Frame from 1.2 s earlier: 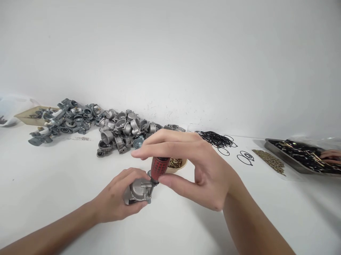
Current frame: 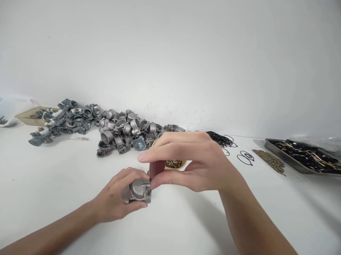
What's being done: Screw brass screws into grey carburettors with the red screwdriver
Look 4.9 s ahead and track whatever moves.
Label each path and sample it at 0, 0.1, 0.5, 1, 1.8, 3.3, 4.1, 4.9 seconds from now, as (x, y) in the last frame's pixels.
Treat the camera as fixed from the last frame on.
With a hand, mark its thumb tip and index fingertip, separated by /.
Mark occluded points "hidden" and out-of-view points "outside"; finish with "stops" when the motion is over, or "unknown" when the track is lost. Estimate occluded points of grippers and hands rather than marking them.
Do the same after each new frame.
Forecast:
grey metal carburettor: (138, 191) (138, 191) (138, 191) (140, 189) (142, 190) (141, 186) (135, 182) (134, 182)
red-handled screwdriver: (156, 172) (155, 171) (155, 175) (157, 164) (166, 160) (176, 168) (172, 169) (170, 168)
left hand: (145, 200)/(148, 177) (145, 200)/(148, 177) (147, 201)/(148, 178) (149, 203)/(148, 176) (141, 201)/(149, 178) (143, 199)/(142, 178) (137, 194)/(137, 173) (139, 196)/(137, 174)
right hand: (150, 175)/(139, 163) (153, 170)/(138, 164) (156, 175)/(145, 171) (154, 161)/(144, 148) (163, 161)/(158, 139) (179, 164)/(187, 167) (182, 163)/(179, 163) (177, 169)/(177, 165)

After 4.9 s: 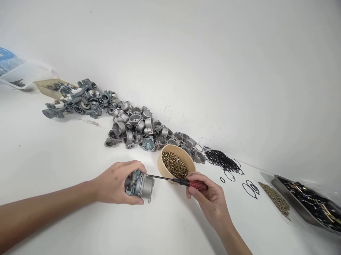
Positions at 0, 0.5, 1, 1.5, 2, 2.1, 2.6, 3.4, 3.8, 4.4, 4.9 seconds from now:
grey metal carburettor: (140, 185) (139, 187) (139, 187) (139, 186) (140, 186) (140, 187) (139, 186) (140, 188) (139, 189) stops
right hand: (190, 185)/(188, 180) (191, 185)/(189, 181) (192, 182)/(190, 180) (194, 183)/(190, 181) (195, 181)/(192, 178) (195, 176)/(190, 179) (195, 180)/(190, 179) (193, 183)/(189, 185) (192, 180)/(190, 188) (192, 178)/(190, 188) (193, 177)/(189, 185)

